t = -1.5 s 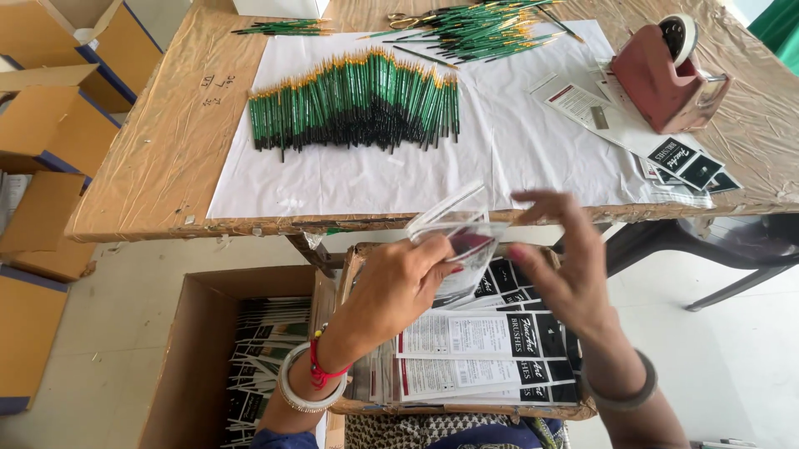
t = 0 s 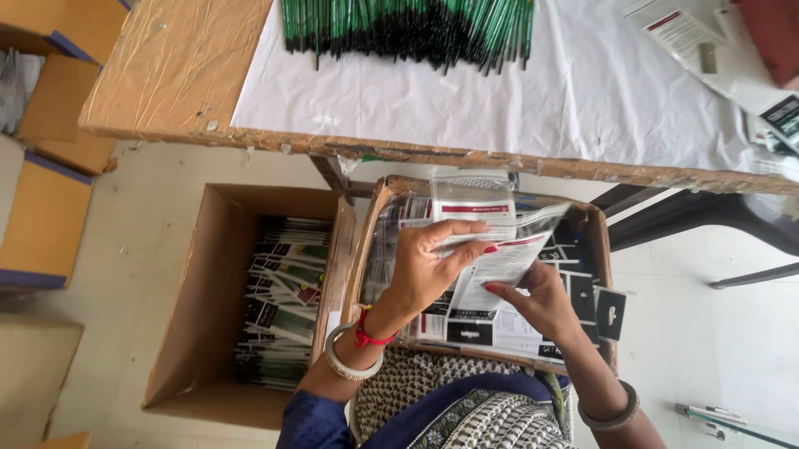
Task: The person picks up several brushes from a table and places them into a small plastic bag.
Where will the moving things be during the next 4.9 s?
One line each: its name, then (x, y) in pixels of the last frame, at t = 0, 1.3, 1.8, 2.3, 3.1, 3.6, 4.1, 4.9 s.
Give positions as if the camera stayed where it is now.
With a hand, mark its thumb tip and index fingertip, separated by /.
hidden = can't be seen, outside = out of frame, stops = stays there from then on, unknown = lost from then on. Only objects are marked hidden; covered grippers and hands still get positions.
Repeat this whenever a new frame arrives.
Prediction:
bunch of green paintbrushes: (514, 31) (514, 31) (514, 31) (514, 31) (514, 31) (482, 52) (552, 3) (587, 83)
printed plastic brush sleeve: (492, 274) (474, 244) (513, 237) (483, 238) (463, 251) stops
left hand: (485, 243)/(486, 226) (400, 226)/(386, 198) (435, 316)/(429, 264) (457, 305)/(471, 306) (454, 151)/(452, 138) (426, 115)/(426, 120) (418, 108)/(419, 114) (570, 112)/(569, 106)
right hand: (492, 290)/(495, 268) (513, 276)/(508, 257) (570, 243)/(559, 234) (526, 252)/(511, 244) (531, 155)/(523, 148) (475, 26)/(500, 38) outside (532, 128)/(526, 119)

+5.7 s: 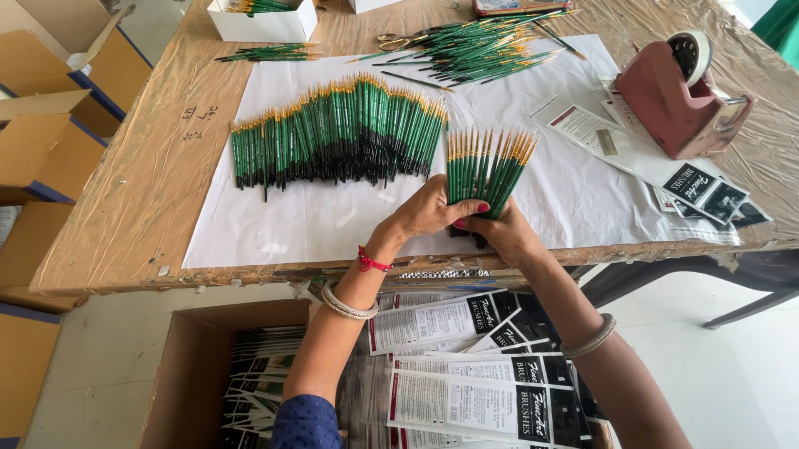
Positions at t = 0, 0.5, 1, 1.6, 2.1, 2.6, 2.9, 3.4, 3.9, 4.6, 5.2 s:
single green paintbrush: hidden hidden hidden hidden hidden hidden hidden hidden hidden (356, 70) (259, 48)
left hand: (484, 209)/(486, 206) (488, 216)/(488, 201) (484, 211)/(485, 207) (485, 213)/(486, 200) (488, 216)/(486, 199) (473, 180)/(470, 169) (473, 183)/(472, 182) (469, 180)/(470, 174) (476, 187)/(472, 182) (365, 80)/(375, 79) (279, 33)/(282, 13)
right hand: (459, 221)/(457, 207) (460, 223)/(454, 210) (462, 220)/(457, 206) (461, 222)/(458, 209) (457, 224)/(456, 209) (454, 222)/(450, 210) (454, 222)/(451, 213) (453, 225)/(450, 214) (454, 224)/(453, 215) (447, 233)/(441, 222) (472, 217)/(465, 210)

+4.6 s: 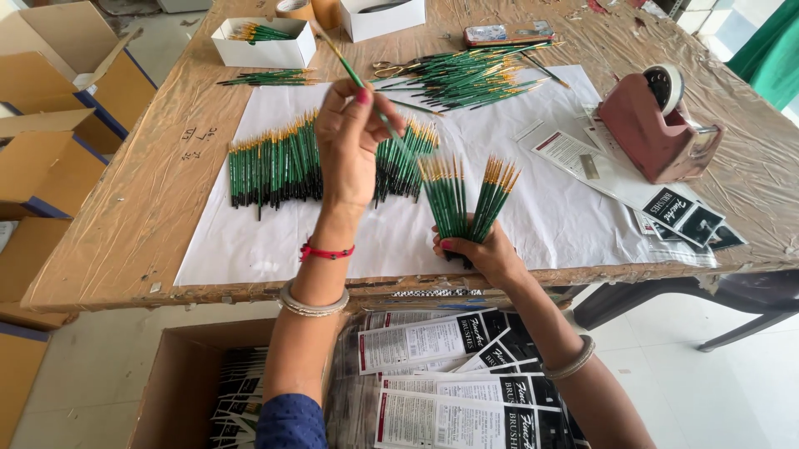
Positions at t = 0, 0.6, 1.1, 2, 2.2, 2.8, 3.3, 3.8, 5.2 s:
bunch of green paintbrushes: (466, 207) (498, 204) (484, 201) (464, 199) stops
single green paintbrush: (362, 90) (274, 66) (251, 81) stops
left hand: (370, 99)/(379, 98) (290, 53)/(293, 35) (477, 227)/(487, 199) (472, 227)/(472, 214) (470, 229)/(473, 218) (467, 227)/(471, 213) (467, 226)/(464, 224) (469, 225)/(466, 224) (466, 217)/(470, 208)
right hand: (442, 246)/(437, 235) (467, 231)/(461, 224) (456, 231)/(455, 225) (446, 233)/(443, 224) (443, 237)/(440, 232) (443, 236)/(442, 223) stops

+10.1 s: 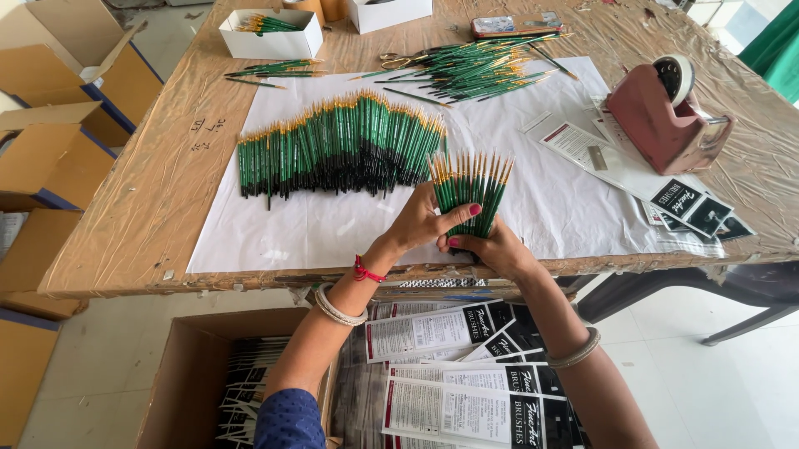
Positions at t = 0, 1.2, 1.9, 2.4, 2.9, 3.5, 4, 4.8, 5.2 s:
bunch of green paintbrushes: (468, 202) (501, 189) (486, 197) (474, 197) stops
single green paintbrush: hidden (372, 192) (299, 93) stops
left hand: (479, 210)/(478, 205) (361, 190)/(371, 187) (496, 213)/(501, 201) (484, 210)/(490, 202) (486, 219)/(488, 209) (486, 218)/(490, 207) (490, 226)/(492, 212) (484, 215)/(496, 199) (475, 190)/(476, 158)
right hand: (450, 240)/(443, 234) (476, 216)/(468, 215) (465, 227)/(460, 226) (459, 227)/(451, 220) (454, 233)/(449, 224) (456, 234)/(449, 225) (455, 236)/(449, 227) (455, 236)/(450, 227) (454, 228)/(447, 230)

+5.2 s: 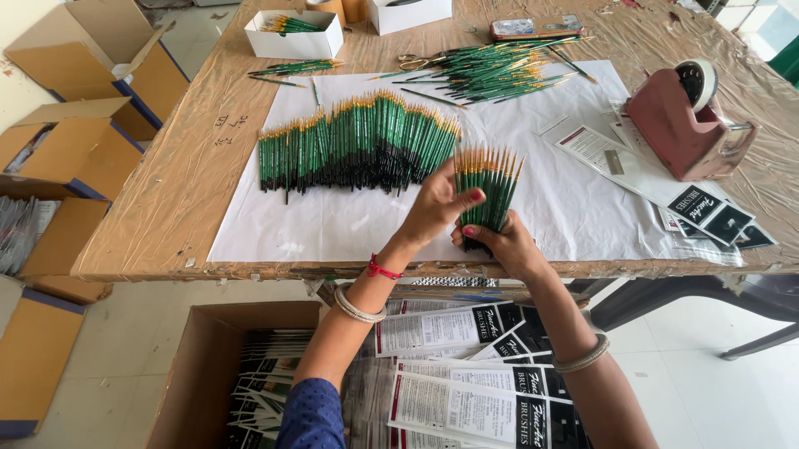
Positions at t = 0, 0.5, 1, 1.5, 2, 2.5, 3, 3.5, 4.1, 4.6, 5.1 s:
bunch of green paintbrushes: (484, 197) (489, 193) (493, 191) (497, 194) (501, 194) (513, 190) (500, 198) (513, 194) (520, 196) (521, 191) (524, 191)
small bunch of green paintbrushes: hidden hidden (452, 176) (451, 177) (451, 177) (459, 173) (455, 178) (420, 182) (296, 215) (293, 212) (280, 215)
left hand: (486, 192)/(488, 160) (469, 180)/(467, 174) (455, 170)/(458, 169) (456, 167)/(463, 174) (466, 163)/(471, 173) (475, 162)/(479, 162) (492, 175)/(491, 170) (428, 162)/(434, 187) (328, 234)/(289, 222) (326, 230)/(297, 200) (364, 337)/(368, 332)
right hand: (464, 230)/(457, 231) (468, 224)/(461, 222) (471, 222)/(462, 220) (472, 221)/(463, 216) (475, 219)/(464, 215) (480, 218)/(468, 204) (475, 222)/(462, 212) (477, 220)/(460, 208) (482, 221)/(468, 215) (487, 215)/(473, 209) (489, 214)/(474, 209)

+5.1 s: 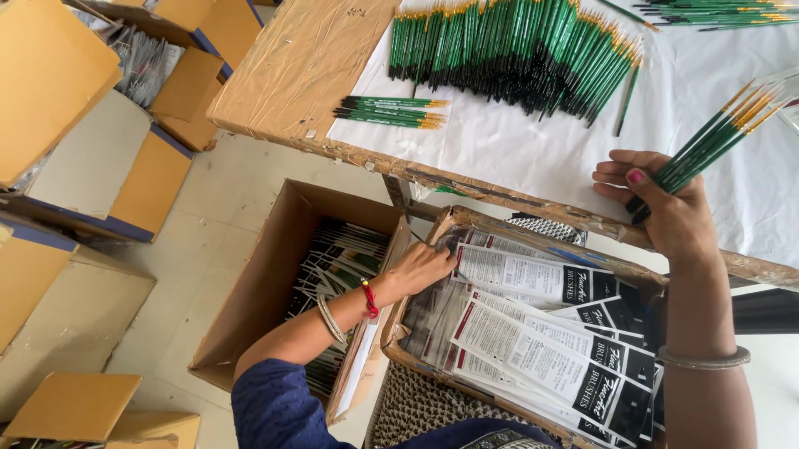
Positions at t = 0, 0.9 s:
left hand: (429, 262)/(435, 258) (692, 188)/(707, 175)
right hand: (633, 168)/(615, 157) (630, 176)/(617, 176)

